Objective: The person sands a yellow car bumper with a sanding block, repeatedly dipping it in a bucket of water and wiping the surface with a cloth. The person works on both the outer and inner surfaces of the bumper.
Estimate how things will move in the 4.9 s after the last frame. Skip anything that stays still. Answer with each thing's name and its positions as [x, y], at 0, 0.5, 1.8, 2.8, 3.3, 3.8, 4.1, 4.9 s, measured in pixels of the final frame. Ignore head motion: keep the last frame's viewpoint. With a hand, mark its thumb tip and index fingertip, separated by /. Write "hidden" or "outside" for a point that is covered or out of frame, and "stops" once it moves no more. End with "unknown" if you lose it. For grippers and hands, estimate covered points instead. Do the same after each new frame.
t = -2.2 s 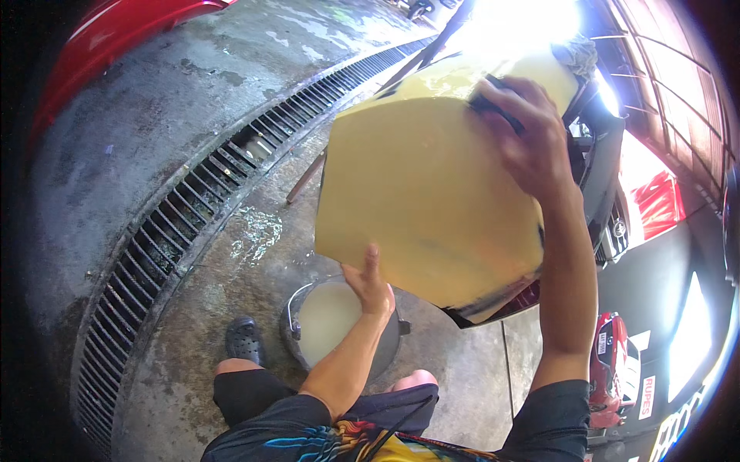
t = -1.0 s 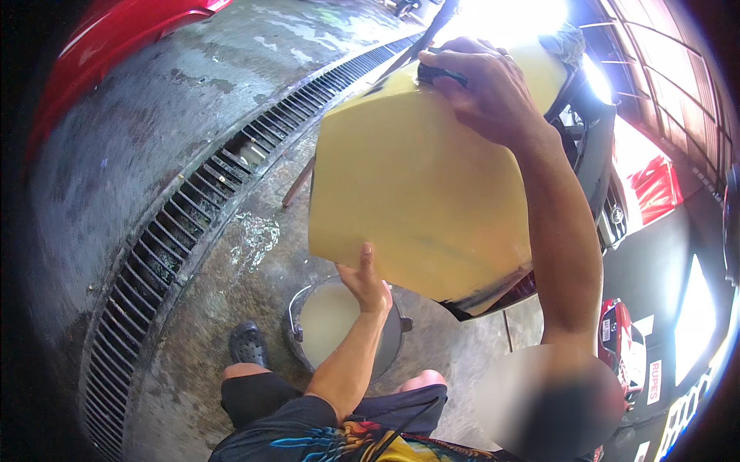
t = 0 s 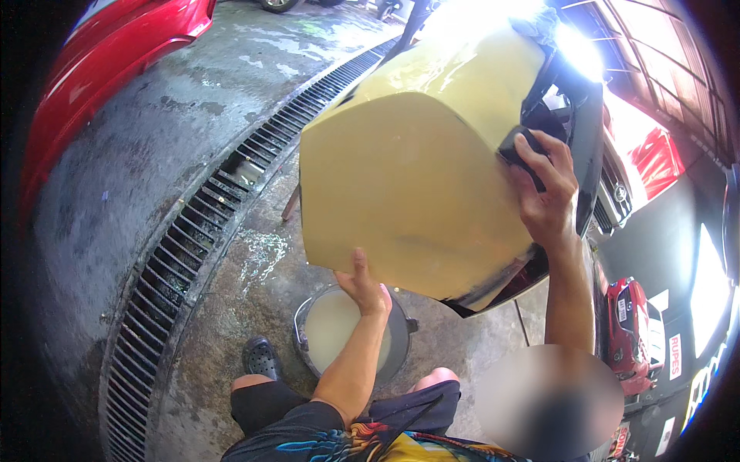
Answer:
black sanding block: [523, 151] [475, 94] [510, 130] [370, 346] stops
left hand: [355, 249]/[348, 240] [358, 250]/[351, 241] [352, 251]/[345, 238] [400, 128]/[385, 73] [469, 225]/[500, 174] [392, 128]/[388, 78] [446, 169]/[454, 113] [436, 153]/[445, 101]
right hand: [513, 164]/[513, 133] [473, 110]/[460, 81] [510, 146]/[501, 114] [368, 357]/[365, 345] stops

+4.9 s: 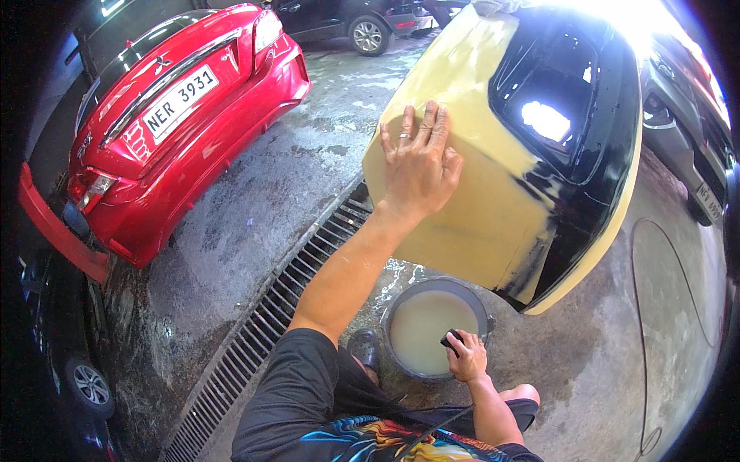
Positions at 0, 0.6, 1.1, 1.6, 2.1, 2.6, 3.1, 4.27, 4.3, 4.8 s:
black sanding block: [452, 341] [453, 340] [452, 340] [453, 342] [454, 343] [454, 342] [456, 335] [437, 326] [437, 326] [441, 316]
left hand: [445, 153]/[439, 109] [439, 156]/[442, 115] [435, 147]/[433, 107] [470, 184]/[464, 134] [441, 150]/[435, 108] [505, 185]/[498, 132] [443, 328]/[454, 322] [432, 309]/[439, 315] [431, 310]/[438, 314] [428, 301]/[438, 304]
right hand: [449, 351]/[449, 336] [450, 351]/[450, 336] [449, 351]/[448, 336] [451, 353]/[450, 337] [452, 354]/[451, 338] [451, 353]/[451, 337] [451, 344]/[456, 328] [432, 331]/[440, 312] [432, 331]/[440, 311] [440, 328]/[445, 314]

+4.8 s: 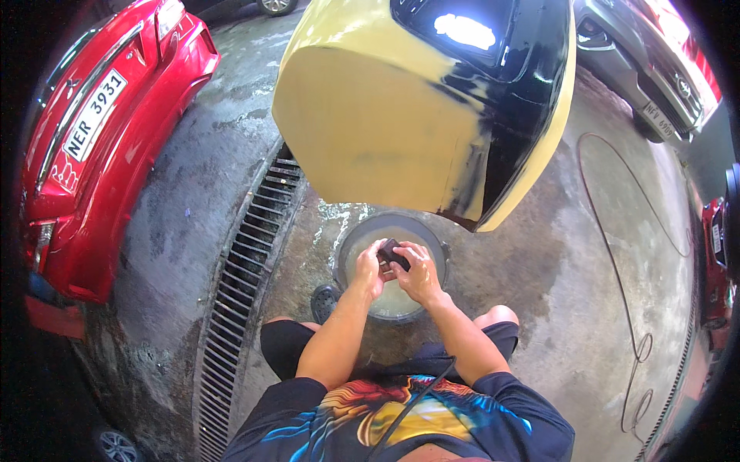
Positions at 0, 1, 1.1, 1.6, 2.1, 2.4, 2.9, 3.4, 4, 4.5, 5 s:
black sanding block: [393, 253] [404, 267] [404, 273] [402, 279] [404, 275] [425, 261] [520, 85] [525, 100] [498, 81] [494, 82] [496, 90]
left hand: [375, 241]/[387, 241] [422, 157]/[400, 109] [440, 127]/[420, 71] [502, 173]/[499, 112] [421, 122]/[411, 73] [348, 197]/[341, 196] [412, 188]/[442, 178] [413, 189]/[431, 177] stops
right hand: [394, 266]/[396, 250] [406, 278]/[404, 257] [405, 285]/[403, 265] [402, 292]/[401, 271] [405, 287]/[405, 266] [419, 279]/[426, 250] [546, 98]/[498, 80] [542, 114]/[496, 98] [525, 88]/[473, 83] [528, 96]/[478, 89] [523, 98]/[468, 92]

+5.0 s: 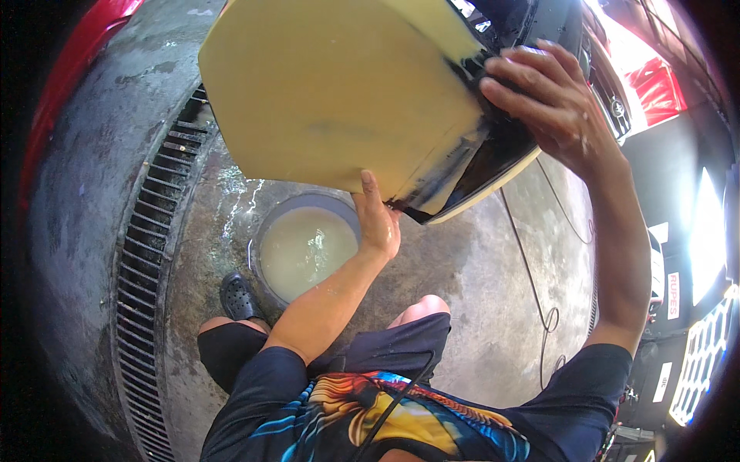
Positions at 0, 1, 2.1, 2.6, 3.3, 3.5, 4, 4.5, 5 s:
black sanding block: [504, 89] [511, 94] [481, 76] [491, 79] [449, 38] [514, 93] [525, 115] [510, 95] [514, 112]
right hand: [522, 103]/[480, 83] [524, 112]/[492, 87] [503, 89]/[468, 64] [504, 95]/[475, 68] [476, 57]/[446, 32] [525, 112]/[496, 89] [527, 124]/[502, 98] [525, 122]/[500, 94] [520, 122]/[493, 93]

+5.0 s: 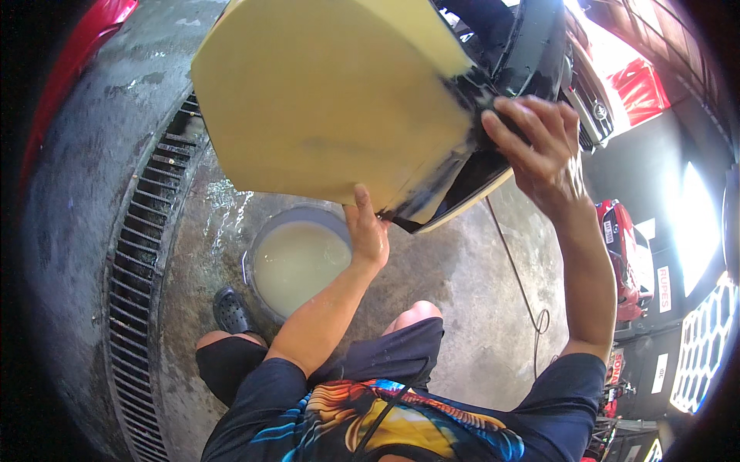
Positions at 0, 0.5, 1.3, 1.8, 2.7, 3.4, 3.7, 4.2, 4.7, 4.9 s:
black sanding block: [501, 125] [508, 129] [499, 95] [516, 115] [509, 95] [475, 72] [544, 118] [333, 294] [314, 282] [313, 282]
left hand: [357, 187]/[355, 170] [359, 187]/[356, 174] [356, 187]/[354, 174] [354, 189]/[359, 174] [358, 188]/[357, 175] [351, 189]/[355, 172] [342, 194]/[340, 189] [474, 163]/[493, 108] [414, 71]/[399, 1] [456, 129]/[460, 63]
right hand: [507, 134]/[481, 108] [508, 140]/[492, 112] [507, 118]/[490, 86] [511, 125]/[491, 99] [509, 108]/[491, 81] [485, 89]/[466, 54] [545, 134]/[543, 102] [337, 311]/[331, 285] [312, 297]/[312, 274] [311, 296]/[310, 273]

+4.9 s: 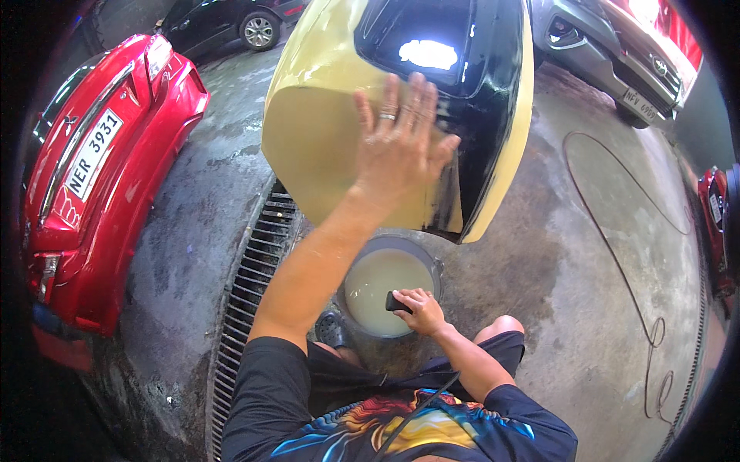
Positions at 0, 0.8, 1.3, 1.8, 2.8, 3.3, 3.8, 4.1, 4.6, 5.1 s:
black sanding block: [398, 301] [398, 301] [398, 300] [400, 301] [411, 291] [409, 293] [409, 291] [409, 290] [407, 289] [406, 294]
left hand: [452, 141]/[428, 85] [407, 121]/[379, 74] [455, 187]/[440, 128] [363, 139]/[330, 94] [394, 303]/[389, 296] [401, 324]/[400, 320] [395, 310]/[396, 307] [375, 240]/[378, 233] outside [337, 32]/[321, 12]
right hand: [396, 314]/[394, 294] [397, 314]/[396, 293] [398, 313]/[396, 293] [399, 314]/[398, 293] [406, 300]/[408, 281] [407, 302]/[409, 282] [407, 298]/[410, 278] [406, 298]/[412, 278] [403, 300]/[409, 280] [401, 304]/[405, 283]

